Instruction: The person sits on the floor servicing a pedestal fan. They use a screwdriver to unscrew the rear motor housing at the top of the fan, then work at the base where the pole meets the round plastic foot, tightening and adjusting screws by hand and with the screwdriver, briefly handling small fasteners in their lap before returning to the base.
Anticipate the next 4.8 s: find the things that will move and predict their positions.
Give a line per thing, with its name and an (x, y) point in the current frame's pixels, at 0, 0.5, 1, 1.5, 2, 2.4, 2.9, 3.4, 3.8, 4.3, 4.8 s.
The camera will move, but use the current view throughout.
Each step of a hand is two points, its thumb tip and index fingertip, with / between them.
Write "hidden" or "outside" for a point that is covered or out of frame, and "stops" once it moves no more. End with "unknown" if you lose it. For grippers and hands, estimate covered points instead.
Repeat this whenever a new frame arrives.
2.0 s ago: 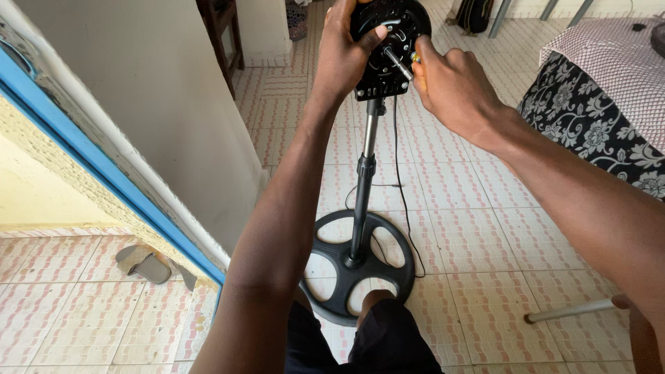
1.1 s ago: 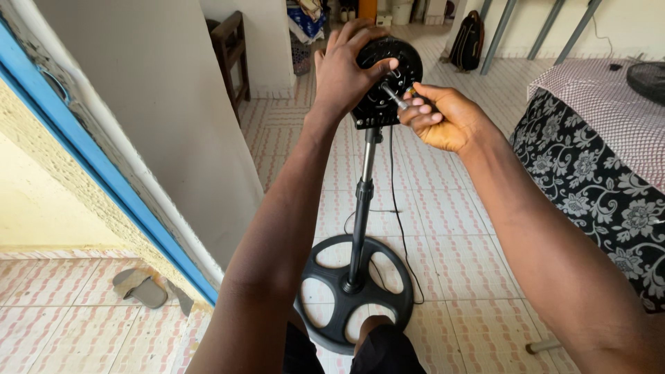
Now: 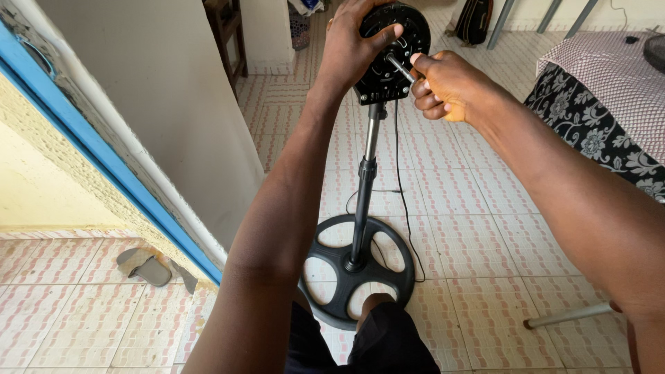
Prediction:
small yellow and black screwdriver: hidden hidden (415, 65) (411, 102) (390, 129) (400, 136) (403, 137) (386, 155) (397, 146) (380, 175) (392, 166)
left hand: (399, 30)/(388, 0) (399, 29)/(385, 6) (399, 30)/(387, 4) (388, 40)/(356, 5) (367, 80)/(331, 46) (357, 98)/(354, 86) (353, 99)/(350, 90) (352, 120)/(355, 108) (373, 136)/(356, 115) (373, 122)/(361, 118) (379, 124)/(369, 126)
right hand: (413, 56)/(419, 75) (410, 63)/(421, 82) (417, 76)/(423, 62) (406, 112)/(410, 55) (385, 140)/(392, 83) (395, 145)/(408, 92) (393, 144)/(410, 90) (385, 164)/(384, 151) (382, 147)/(392, 138) (364, 176)/(365, 168) (378, 161)/(379, 164)

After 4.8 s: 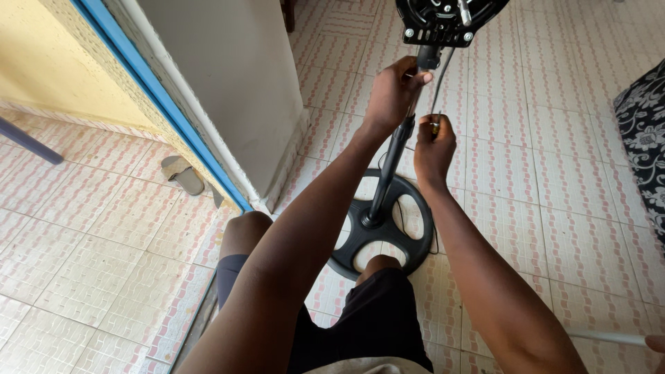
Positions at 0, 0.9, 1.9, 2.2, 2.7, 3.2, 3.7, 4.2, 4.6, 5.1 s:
small yellow and black screwdriver: (435, 127) (423, 154) (426, 162) (402, 152) (373, 147) (391, 157) (391, 158) (401, 156) (412, 157) (411, 156)
left hand: (432, 73)/(421, 73) (423, 103)/(417, 86) (408, 147)/(394, 133) (405, 147)/(414, 158) (388, 153)/(384, 148) (406, 160)/(396, 146) (398, 163)/(395, 147) (406, 164)/(407, 140) (423, 168)/(418, 145) (424, 170)/(426, 146)
right hand: (422, 117)/(422, 122) (401, 148)/(414, 136) (423, 163)/(423, 142) (406, 159)/(407, 149) (398, 140)/(411, 106) (392, 136)/(396, 125) (394, 126)/(403, 112) (389, 210)/(394, 203) (371, 225)/(390, 211) (369, 223)/(387, 208)

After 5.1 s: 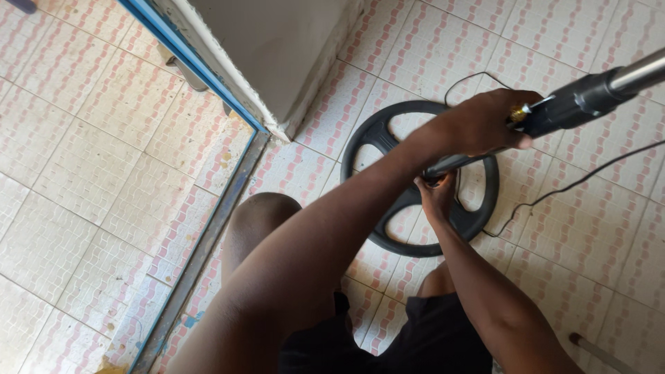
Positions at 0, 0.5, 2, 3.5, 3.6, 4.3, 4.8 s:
small yellow and black screwdriver: (521, 114) (459, 129) (483, 100) (438, 191) (438, 189) hidden hidden
round black plastic pole collar cover: (432, 177) (458, 169) (548, 115) (550, 112) (551, 113) (554, 112) (572, 111)
left hand: (536, 146)/(555, 103) (452, 139)/(455, 126) (494, 141)/(528, 72) (562, 120)/(547, 72) (563, 122)/(548, 73) (574, 123)/(556, 73) (596, 116)/(595, 69)
right hand: (412, 175)/(441, 160) (443, 172)/(467, 150) (526, 133)/(582, 94) (439, 186)/(440, 181) (440, 184)/(440, 179) (431, 176)/(438, 175) (430, 149)/(430, 146)

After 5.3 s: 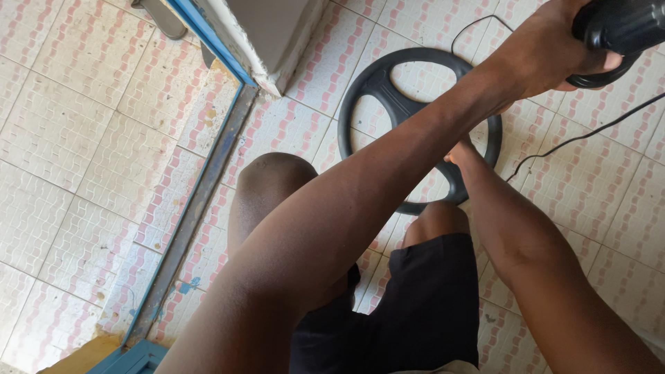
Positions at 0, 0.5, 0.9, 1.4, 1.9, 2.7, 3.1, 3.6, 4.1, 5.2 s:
round black plastic pole collar cover: (603, 47) (603, 46) (610, 46) (611, 45) (603, 54) (581, 68) stops
left hand: (619, 59)/(623, 1) (621, 54)/(619, 0) (626, 54)/(623, 16) (627, 58)/outside (608, 76)/(624, 3) (564, 90)/(564, 69) (562, 90)/(563, 76) (559, 87)/(550, 77) (556, 85)/(549, 64) (554, 83)/(549, 69)
right hand: (433, 107)/(433, 122) (427, 120)/(430, 124) (436, 116)/(437, 113) (431, 117)/(437, 113) (416, 135)/(430, 118) (429, 143)/(436, 128) (428, 138)/(435, 126) (433, 142)/(437, 133) stops

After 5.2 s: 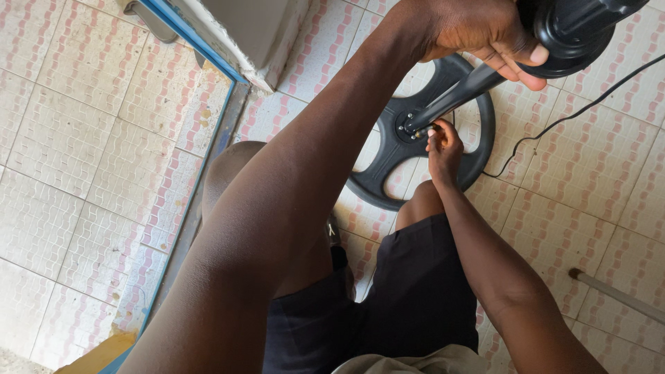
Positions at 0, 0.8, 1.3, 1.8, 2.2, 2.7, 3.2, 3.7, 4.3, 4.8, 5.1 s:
left hand: (543, 56)/(540, 42) (544, 57)/(541, 46) (543, 56)/(534, 46) (545, 56)/(534, 50) (543, 59)/(538, 46) (546, 59)/(543, 40) (534, 65)/(539, 61) (534, 68)/(539, 66) (533, 64)/(537, 65) (530, 63)/(533, 68) (532, 66)/(530, 66)

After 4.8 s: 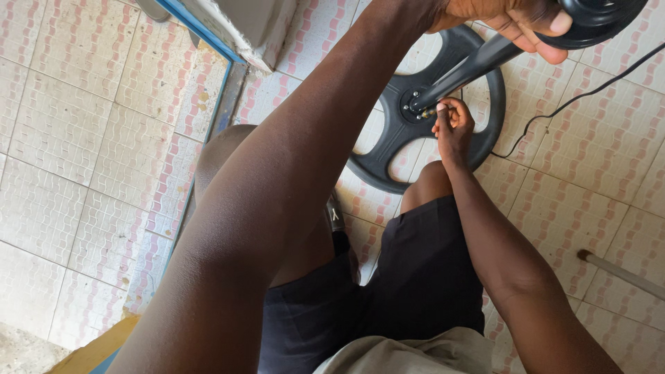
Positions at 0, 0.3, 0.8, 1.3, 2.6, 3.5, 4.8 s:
left hand: (547, 33)/(550, 39) (549, 37)/(546, 37) (543, 32)/(548, 32) (541, 38)/(540, 44) (562, 36)/(558, 20) (562, 34)/(561, 14) (574, 35)/(570, 24)

